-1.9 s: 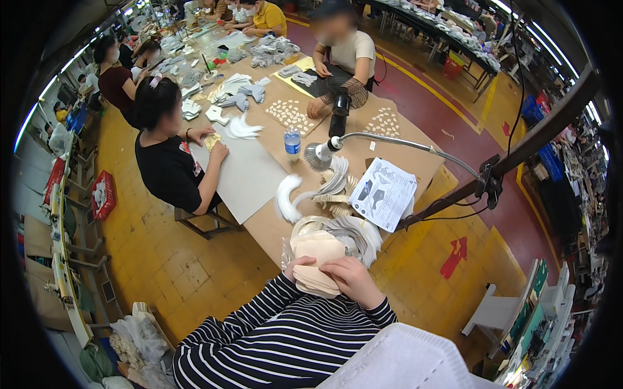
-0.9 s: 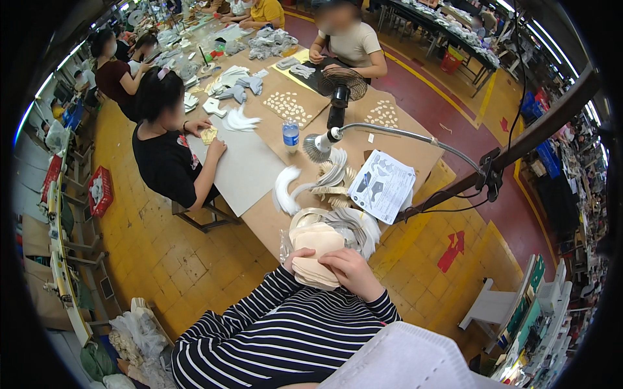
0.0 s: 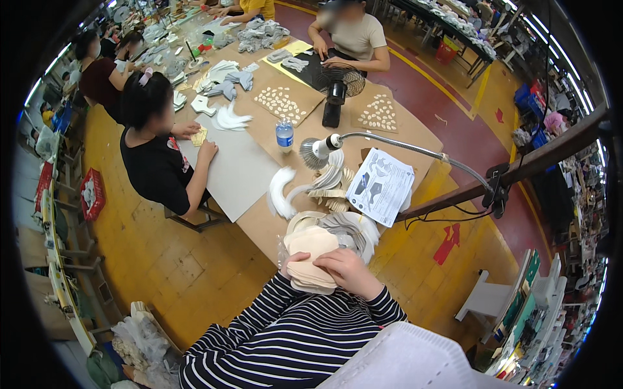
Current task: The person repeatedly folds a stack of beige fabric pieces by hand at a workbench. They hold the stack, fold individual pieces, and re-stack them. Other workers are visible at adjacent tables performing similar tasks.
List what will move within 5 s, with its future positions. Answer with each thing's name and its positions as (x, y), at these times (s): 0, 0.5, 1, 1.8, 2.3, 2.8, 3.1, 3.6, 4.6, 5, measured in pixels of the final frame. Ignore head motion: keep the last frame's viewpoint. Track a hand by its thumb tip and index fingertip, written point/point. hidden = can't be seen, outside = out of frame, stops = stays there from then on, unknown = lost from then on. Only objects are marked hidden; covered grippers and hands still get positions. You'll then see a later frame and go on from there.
stack of beige fabric pieces: (312, 259) (337, 264) (450, 307) (491, 193) (487, 133) (453, 89) (436, 85) (418, 71) (423, 78) (424, 81)
left hand: (307, 252)/(324, 247) (341, 250)/(351, 253) (442, 294)/(449, 303) (488, 192)/(488, 200) (482, 131)/(483, 135) (450, 88)/(445, 87) (429, 93)/(423, 85) (418, 82)/(405, 80) (428, 83)/(413, 82) (427, 88)/(413, 87)
right hand: (325, 270)/(318, 264) (347, 285)/(343, 273) (458, 319)/(458, 314) (506, 194)/(504, 191) (495, 129)/(493, 128) (460, 84)/(458, 84) (443, 72)/(442, 73) (420, 57)/(421, 58) (360, 97)/(359, 100) (363, 98)/(349, 94)

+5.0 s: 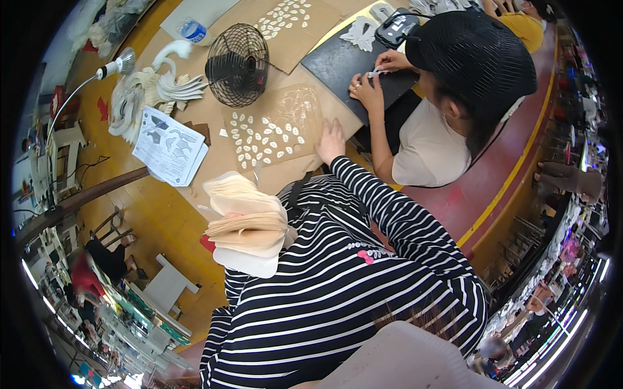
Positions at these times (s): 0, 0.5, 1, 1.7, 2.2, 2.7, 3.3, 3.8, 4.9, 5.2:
stack of beige fabric pieces: (247, 223) (256, 221) (265, 219) (266, 219) (270, 227) (239, 211) (231, 220) (233, 221) stops
left hand: (217, 218)/(232, 196) (216, 216)/(231, 195) (219, 213)/(234, 192) (220, 212)/(235, 191) (231, 224)/(243, 208) (219, 212)/(225, 197) (215, 212)/(220, 199) (218, 213)/(222, 199) (224, 213)/(226, 201) (222, 214)/(226, 205)
right hand: (319, 142)/(326, 122) (324, 149)/(322, 122) (326, 149)/(326, 122) (324, 145)/(327, 123) (323, 145)/(327, 123) (330, 129)/(330, 117) stops

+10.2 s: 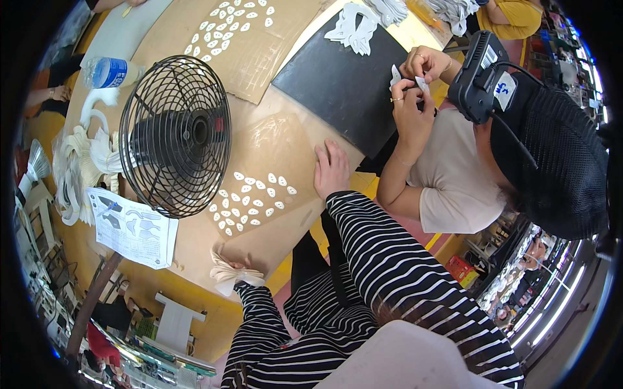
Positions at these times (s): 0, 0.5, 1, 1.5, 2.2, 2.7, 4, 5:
stack of beige fabric pieces: (234, 274) (233, 271) (232, 271) (233, 271) (233, 268) (232, 253) (321, 311) (318, 317)
left hand: (220, 260)/(222, 252) (220, 256)/(223, 248) (219, 254)/(222, 247) (219, 254)/(223, 246) (218, 249)/(222, 241) (212, 233)/(219, 221) (296, 292)/(305, 263) (315, 319)/(313, 282)

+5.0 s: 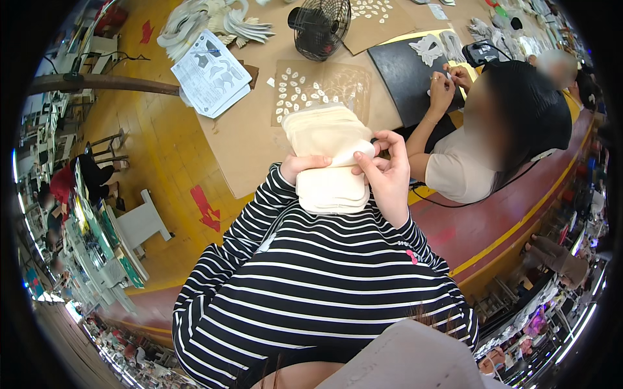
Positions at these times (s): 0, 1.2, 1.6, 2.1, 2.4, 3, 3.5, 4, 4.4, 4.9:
left hand: (327, 158)/(340, 139) (324, 154)/(335, 136) (324, 152)/(333, 135) (285, 133)/(319, 126) (312, 144)/(330, 133) (314, 149)/(330, 137) (306, 145)/(327, 136) (301, 137)/(330, 134) (314, 145)/(328, 133) (301, 137)/(326, 132)
right hand: (358, 156)/(368, 142) (360, 156)/(357, 141) (350, 157)/(350, 143) (355, 163)/(352, 166) (360, 154)/(361, 132) (357, 157)/(361, 135) (356, 155)/(356, 147) (361, 162)/(356, 153) (364, 154)/(364, 139) (358, 163)/(358, 158)

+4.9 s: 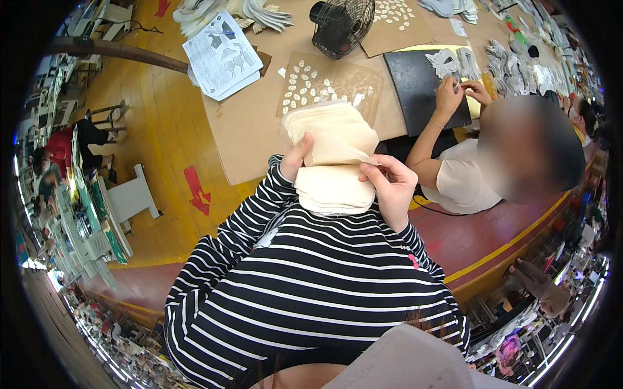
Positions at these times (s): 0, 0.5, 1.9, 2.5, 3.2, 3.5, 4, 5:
left hand: (308, 132)/(333, 130) (311, 130)/(341, 132) (322, 138)/(338, 129) (299, 126)/(337, 127) (322, 144)/(338, 135) (306, 133)/(336, 134) (312, 142)/(334, 137) (311, 140)/(336, 138)
right hand: (363, 166)/(363, 161) (374, 170)/(370, 162) (368, 163)/(374, 154) (365, 168)/(371, 163) (362, 168)/(364, 155) (353, 180)/(356, 174) (355, 181)/(355, 173) (353, 176)/(359, 165)

